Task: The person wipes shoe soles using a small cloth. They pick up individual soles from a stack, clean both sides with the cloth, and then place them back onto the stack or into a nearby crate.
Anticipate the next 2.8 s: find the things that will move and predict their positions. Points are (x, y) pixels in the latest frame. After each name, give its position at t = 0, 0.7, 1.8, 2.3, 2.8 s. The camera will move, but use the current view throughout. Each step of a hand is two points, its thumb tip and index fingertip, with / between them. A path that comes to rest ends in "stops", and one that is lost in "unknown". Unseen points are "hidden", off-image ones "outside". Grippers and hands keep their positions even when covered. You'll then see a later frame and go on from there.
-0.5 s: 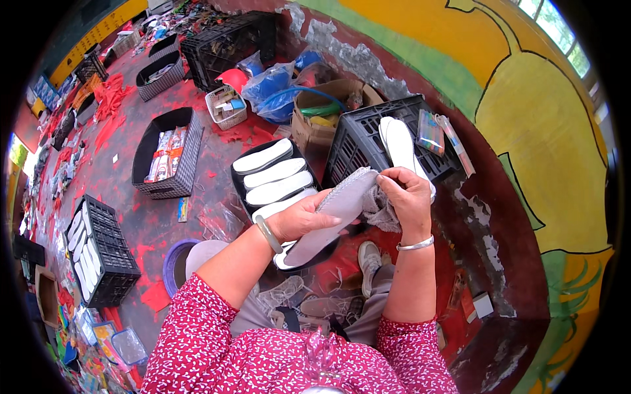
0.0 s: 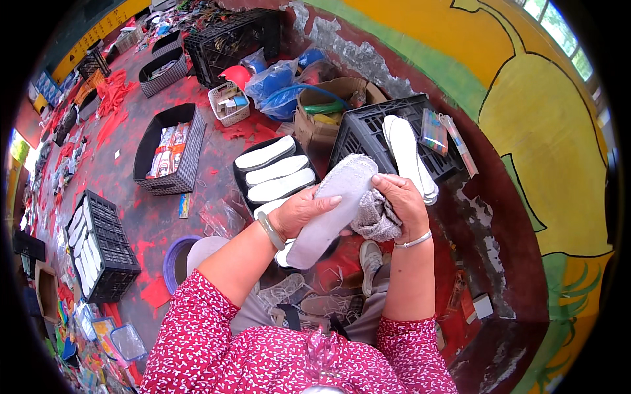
white shoe sole: (331, 211) (330, 212) (321, 226) (317, 222) (328, 210)
small gray cloth: (376, 216) (411, 184) (364, 182) (422, 171) (361, 180)
left hand: (336, 199)/(351, 184) (340, 193)/(347, 177) (343, 214)/(350, 202) (332, 207)/(341, 193) (340, 192)/(346, 178)
right hand: (376, 177)/(368, 179) (427, 164)/(416, 158) (356, 185)/(358, 183) (447, 156)/(426, 155) (368, 163)/(360, 158)

